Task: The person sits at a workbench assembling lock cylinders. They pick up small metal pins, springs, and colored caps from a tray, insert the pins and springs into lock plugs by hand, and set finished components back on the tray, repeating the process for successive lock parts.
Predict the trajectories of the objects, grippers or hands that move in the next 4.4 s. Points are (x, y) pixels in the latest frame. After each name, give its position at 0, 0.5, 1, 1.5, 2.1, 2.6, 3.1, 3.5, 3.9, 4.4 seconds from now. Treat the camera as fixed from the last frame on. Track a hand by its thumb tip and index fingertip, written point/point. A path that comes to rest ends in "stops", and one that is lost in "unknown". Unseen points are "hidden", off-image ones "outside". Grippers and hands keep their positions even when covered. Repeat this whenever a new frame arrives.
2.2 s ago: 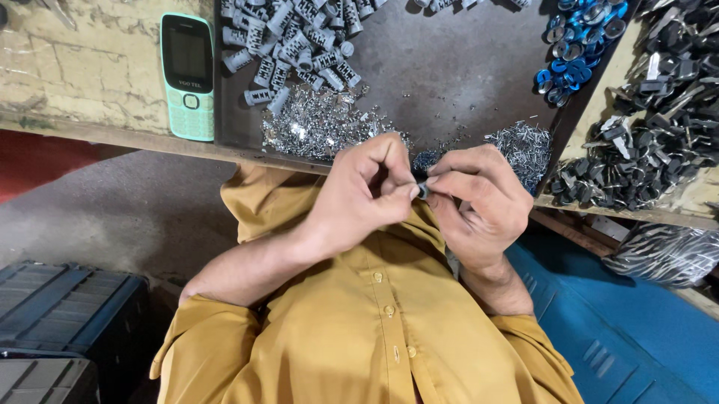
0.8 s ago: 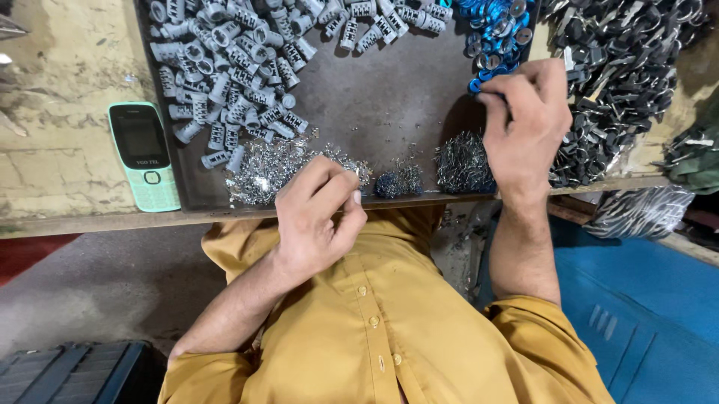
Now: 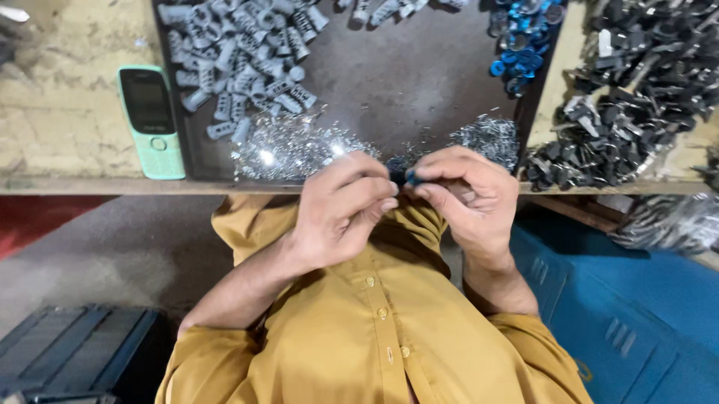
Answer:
blue lock cap: (411, 176) (382, 190) (389, 180) (388, 167) (390, 168) (386, 171) (374, 183) (381, 184) hidden hidden
black-headed keys on a ring: hidden hidden hidden (623, 89) (599, 109) (483, 180) (397, 192) (403, 175) hidden hidden
left hand: (391, 200)/(386, 191) (386, 198)/(372, 166) (383, 186)/(384, 172) (384, 170)/(380, 158) (390, 172)/(383, 159) (384, 175)/(387, 160) (378, 186)/(377, 169) (382, 197)/(381, 168) (319, 165)/(299, 127) (312, 166)/(300, 152)
right hand: (421, 189)/(421, 172) (389, 229)/(392, 186) (476, 167)/(492, 146) (609, 79)/(619, 64) (593, 109)/(624, 100) (501, 174)/(526, 149) (410, 193)/(402, 182) (403, 182)/(406, 158) (423, 145)/(426, 104) (335, 150)/(320, 133)

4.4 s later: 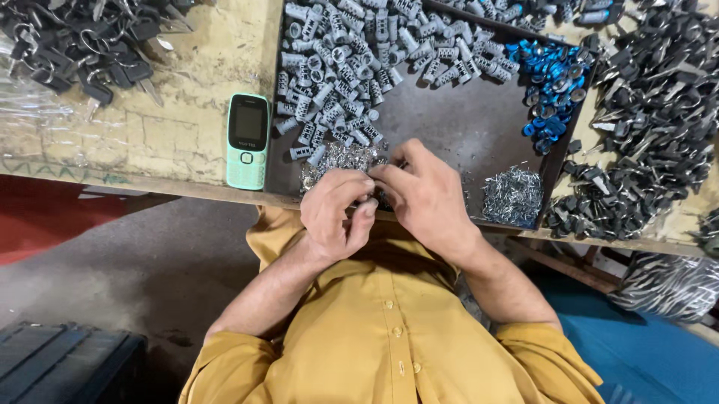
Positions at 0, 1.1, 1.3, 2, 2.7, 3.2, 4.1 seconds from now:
left hand: (373, 194)/(365, 180) (406, 236)/(404, 234) (413, 237)/(410, 234) (422, 231)/(416, 231) (436, 224)/(435, 227) stops
right hand: (384, 185)/(375, 169) (413, 235)/(426, 230) (418, 233)/(434, 224) (484, 193)/(490, 189) (446, 222)/(458, 219) (448, 225)/(454, 218) (455, 222)/(460, 209)

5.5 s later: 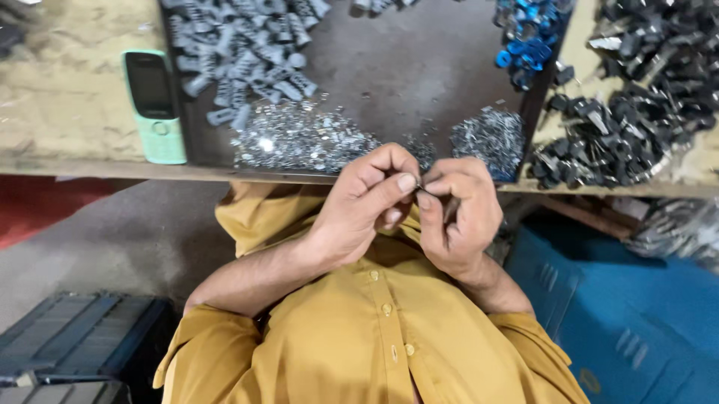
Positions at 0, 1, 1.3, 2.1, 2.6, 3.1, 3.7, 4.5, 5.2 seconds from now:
grey lock plug: hidden hidden hidden (378, 93) (392, 177) (393, 189) (392, 184) hidden hidden
blue lock cap: (503, 59) (503, 59) (503, 59) (503, 59) (503, 59) (503, 59) (503, 59) (509, 62) (402, 173)
left hand: (410, 178)/(409, 185) (403, 180)/(399, 183) (405, 181)/(402, 183) (350, 168)/(342, 171) (369, 178)/(364, 179) (381, 190)/(364, 188) (382, 184)/(367, 186) (358, 173)/(358, 168) (390, 196)/(382, 186)
right hand: (422, 188)/(436, 185) (407, 184)/(424, 180) (417, 185)/(431, 178) (383, 103)/(386, 95) (396, 174)/(392, 157) (397, 182)/(385, 162) (399, 181)/(391, 164) (515, 82)/(518, 66) (408, 187)/(414, 163)

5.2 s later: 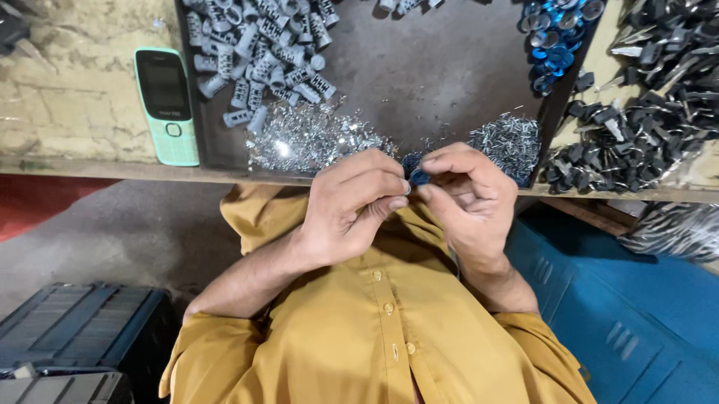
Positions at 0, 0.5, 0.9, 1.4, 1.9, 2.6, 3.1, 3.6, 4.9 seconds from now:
grey lock plug: hidden (402, 213) (399, 206) (396, 197) (392, 188) (381, 188) (373, 187) (379, 208) (427, 84)
blue lock cap: (419, 177) (407, 214) (410, 171) (404, 167) (402, 190) (392, 187) (385, 185) (389, 210) hidden
black-headed keys on a ring: hidden hidden hidden (578, 201) (441, 192) (413, 172) (408, 181) (433, 188) (457, 82)
left hand: (406, 200)/(399, 191) (401, 210)/(405, 161) (398, 179)/(396, 166) (395, 170)/(401, 157) (402, 189)/(402, 174) (382, 189)/(391, 174) (392, 194)/(387, 168) (374, 197)/(395, 194) (365, 175)/(345, 139)
right hand: (422, 190)/(430, 167) (389, 227)/(406, 189) (572, 119)/(599, 86) (584, 204)/(585, 189) (437, 189)/(454, 181) (413, 177)/(416, 170) (406, 185)/(404, 146) (389, 212)/(395, 188) (447, 77)/(433, 51)

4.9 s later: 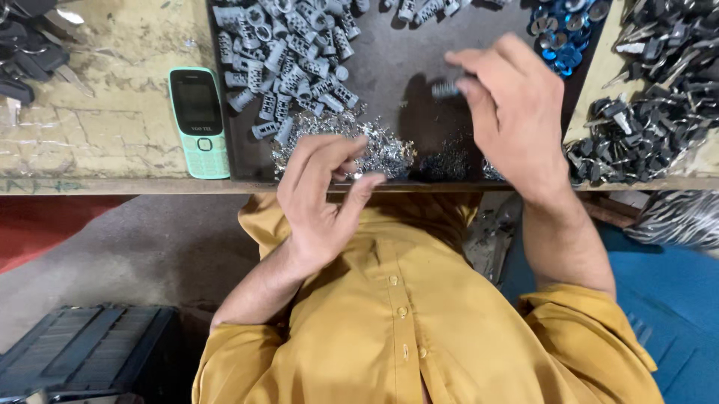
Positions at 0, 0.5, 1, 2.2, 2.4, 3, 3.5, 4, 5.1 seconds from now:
grey lock plug: (444, 89) (435, 38) stops
black-headed keys on a ring: (472, 85) (472, 25) stops
tiny metal piece with spring: hidden hidden (419, 211) hidden hidden (428, 183) (437, 195) (439, 194) (431, 191)
left hand: (387, 178)/(367, 145) (385, 175)/(377, 166) (413, 216)/(413, 211) (394, 189)/(385, 190) (392, 187)/(383, 189) (417, 186)/(409, 182) (427, 194)/(420, 192) stops
right hand: (461, 81)/(448, 57) (420, 150)/(421, 140) (415, 212)/(427, 207) (464, 117)/(472, 114) (443, 118)/(449, 106) (431, 181)/(435, 175) (446, 198)/(446, 187) (449, 199)/(448, 186) (539, 158)/(550, 157)

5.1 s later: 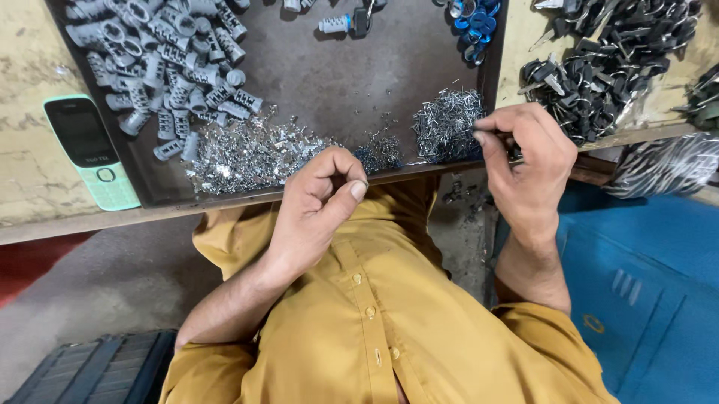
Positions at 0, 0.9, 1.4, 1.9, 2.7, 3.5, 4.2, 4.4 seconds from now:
grey lock plug: hidden hidden hidden hidden (346, 119) (362, 185) (353, 176) (357, 186)
tiny metal piece with spring: (367, 184) (386, 182) (388, 181) (373, 176) hidden hidden hidden hidden
left hand: (361, 187)/(357, 188) (375, 179)/(377, 182) (379, 185)/(376, 188) (364, 180)/(361, 184) (311, 167)/(307, 172) (343, 189)/(337, 190) (338, 187)/(336, 184) (349, 192)/(339, 186)
right hand: (478, 131)/(486, 129) (386, 182)/(402, 177) (380, 186)/(404, 178) (379, 181)/(394, 168) (356, 127)/(363, 108) (368, 171)/(352, 165) (373, 170)/(357, 158) (357, 200)/(365, 166)

